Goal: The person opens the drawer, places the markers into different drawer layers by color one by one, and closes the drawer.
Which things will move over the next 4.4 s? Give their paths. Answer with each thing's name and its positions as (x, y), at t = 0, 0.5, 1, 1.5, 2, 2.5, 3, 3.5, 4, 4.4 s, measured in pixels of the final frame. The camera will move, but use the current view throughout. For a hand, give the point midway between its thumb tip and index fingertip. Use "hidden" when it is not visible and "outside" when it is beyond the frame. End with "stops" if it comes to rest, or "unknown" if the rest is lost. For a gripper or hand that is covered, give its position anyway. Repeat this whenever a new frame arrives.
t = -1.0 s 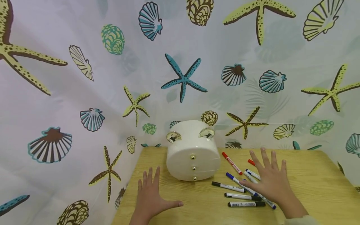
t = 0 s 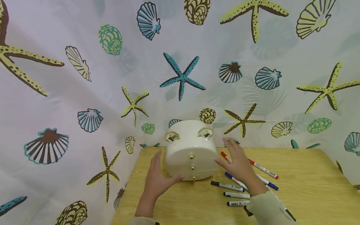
white round drawer organizer with gold handles: (192, 150) (192, 150) (192, 150) (192, 147) (192, 147) (192, 148) (193, 148) (193, 151) (194, 158) (195, 160)
white top drawer with gold knob: (192, 157) (192, 157) (192, 157) (192, 157) (192, 155) (192, 155) (194, 155) (194, 160) (195, 167) (195, 171)
left hand: (173, 159) (175, 144) (173, 130) (171, 131) (172, 133) (171, 134) (171, 135) (170, 139) (171, 146) (173, 150)
right hand: (218, 146) (211, 134) (209, 125) (208, 127) (207, 128) (207, 128) (208, 128) (209, 132) (209, 138) (210, 142)

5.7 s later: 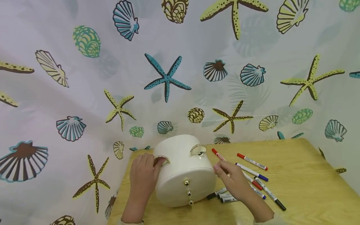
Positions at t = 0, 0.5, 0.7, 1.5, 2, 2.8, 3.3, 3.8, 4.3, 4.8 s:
white top drawer with gold knob: (186, 181) (186, 181) (186, 181) (186, 181) (186, 183) (187, 189) stops
right hand: (213, 167) (186, 186) (183, 184) (182, 183) (183, 186) (185, 195) (186, 198) (186, 199) (193, 200) (218, 183)

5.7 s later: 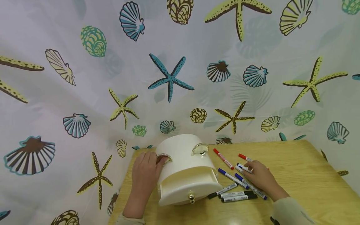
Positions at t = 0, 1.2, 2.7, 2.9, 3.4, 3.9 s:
red-capped white marker: (246, 174) (248, 175) (244, 164) (243, 163) (239, 159) (232, 157)
right hand: (240, 167) (240, 172) (237, 163) (236, 161) (233, 158) (228, 155)

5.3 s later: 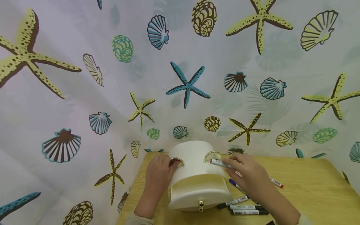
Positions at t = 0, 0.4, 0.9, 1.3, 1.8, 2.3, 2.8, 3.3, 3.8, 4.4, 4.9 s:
red-capped white marker: (226, 166) (215, 172) (206, 176) (203, 178) (200, 183) stops
red-capped white marker: (273, 181) (273, 181) (273, 181) (273, 181) (273, 181) (273, 181) (273, 181) (273, 181) (273, 181) (265, 167) (263, 169)
right hand: (220, 164) (211, 170) (202, 174) (199, 176) (197, 176) (207, 170) (235, 150) (252, 153) (257, 163) (257, 169) (259, 170)

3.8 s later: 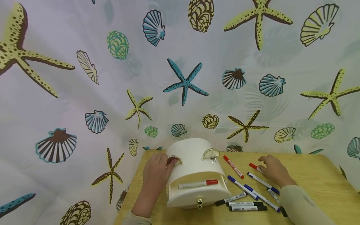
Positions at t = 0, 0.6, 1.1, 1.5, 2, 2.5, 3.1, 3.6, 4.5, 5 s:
red-capped white marker: (260, 169) (262, 170) (261, 171) (262, 170) (263, 164) (260, 161) (250, 159) (242, 157) (221, 164) (208, 170)
right hand: (255, 162) (255, 167) (257, 169) (259, 166) (259, 161) (255, 159) (246, 156) (239, 155) (220, 162) (207, 169)

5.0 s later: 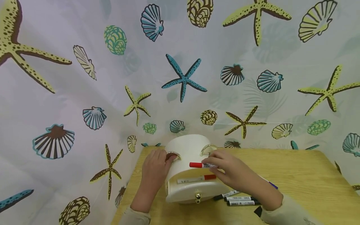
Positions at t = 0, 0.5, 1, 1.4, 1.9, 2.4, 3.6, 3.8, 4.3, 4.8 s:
red-capped white marker: (207, 166) (179, 188) stops
right hand: (206, 165) (206, 162) (224, 148) (228, 148) (230, 150) (229, 154) (228, 159) (228, 159) (230, 160) (232, 161)

